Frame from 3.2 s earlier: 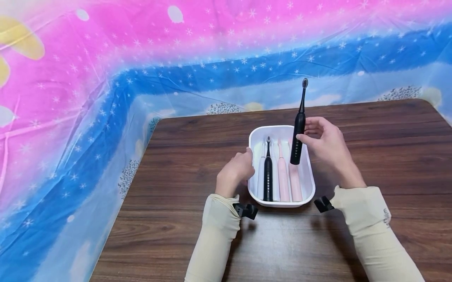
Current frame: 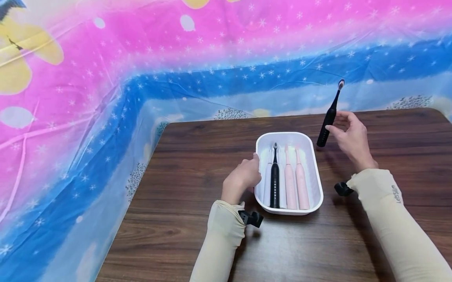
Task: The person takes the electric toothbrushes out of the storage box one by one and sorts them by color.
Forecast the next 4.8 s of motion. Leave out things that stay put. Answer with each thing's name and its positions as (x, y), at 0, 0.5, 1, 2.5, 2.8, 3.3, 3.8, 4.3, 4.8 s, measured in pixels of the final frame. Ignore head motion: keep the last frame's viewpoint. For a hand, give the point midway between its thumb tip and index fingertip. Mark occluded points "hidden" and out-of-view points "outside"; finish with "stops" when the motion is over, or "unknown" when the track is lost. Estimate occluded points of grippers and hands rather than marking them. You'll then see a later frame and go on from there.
right hand: (321, 121) (319, 124) (319, 126) (323, 129) (326, 129) (336, 128) (332, 131) (315, 137) (303, 144)

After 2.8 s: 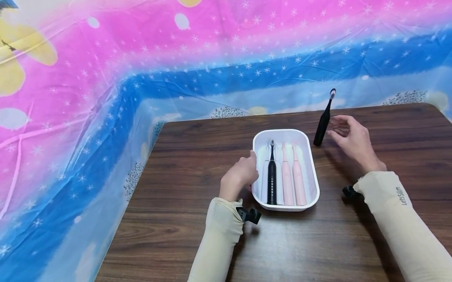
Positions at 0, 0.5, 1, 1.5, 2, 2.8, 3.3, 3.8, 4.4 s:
right hand: (322, 126) (332, 124) (327, 127) (311, 134) (299, 141) (286, 151) (277, 159) (273, 166) (271, 167)

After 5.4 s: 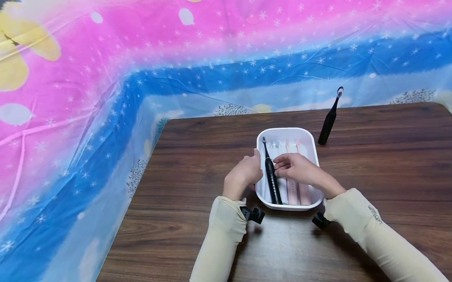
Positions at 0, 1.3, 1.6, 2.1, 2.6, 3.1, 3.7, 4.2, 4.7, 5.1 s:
black electric toothbrush with silver ring: (270, 170) (269, 169) (267, 169) (268, 167) (270, 166) (274, 161) (276, 159) (279, 157) (283, 154) (288, 150)
right hand: (268, 165) (262, 164) (260, 165) (261, 165) (264, 163) (268, 157) (270, 155) (274, 154) (276, 151) (281, 147)

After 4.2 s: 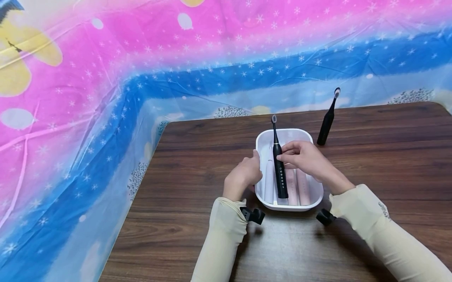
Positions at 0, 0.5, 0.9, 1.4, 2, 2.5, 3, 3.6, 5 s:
black electric toothbrush with silver ring: (278, 157) (282, 154) (286, 151) (293, 147) (308, 138) (321, 131) (340, 126) (345, 125) (346, 122)
right hand: (273, 154) (275, 152) (280, 148) (287, 143) (301, 135) (313, 129) (332, 125) (338, 124) (339, 120)

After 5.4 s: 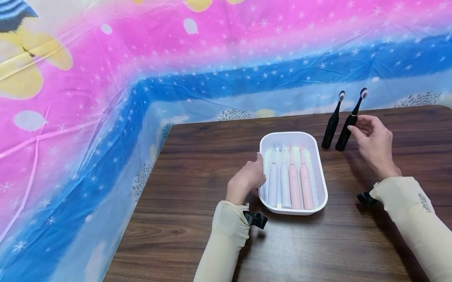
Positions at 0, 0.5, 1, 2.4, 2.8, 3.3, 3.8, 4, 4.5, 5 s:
right hand: (342, 122) (341, 124) (341, 125) (350, 128) (348, 129) (339, 135) (324, 138) (318, 140) (303, 144) (294, 147)

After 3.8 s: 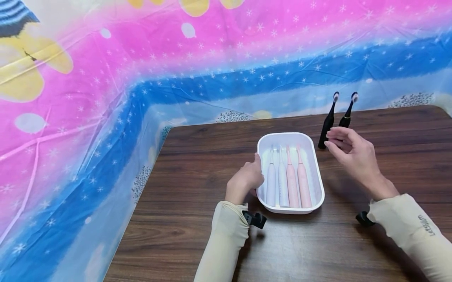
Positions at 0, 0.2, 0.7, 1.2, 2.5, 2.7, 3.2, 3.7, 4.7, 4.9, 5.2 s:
right hand: (320, 137) (314, 140) (299, 144) (290, 147) (279, 161) (276, 165) (267, 172) (264, 172) (266, 165) stops

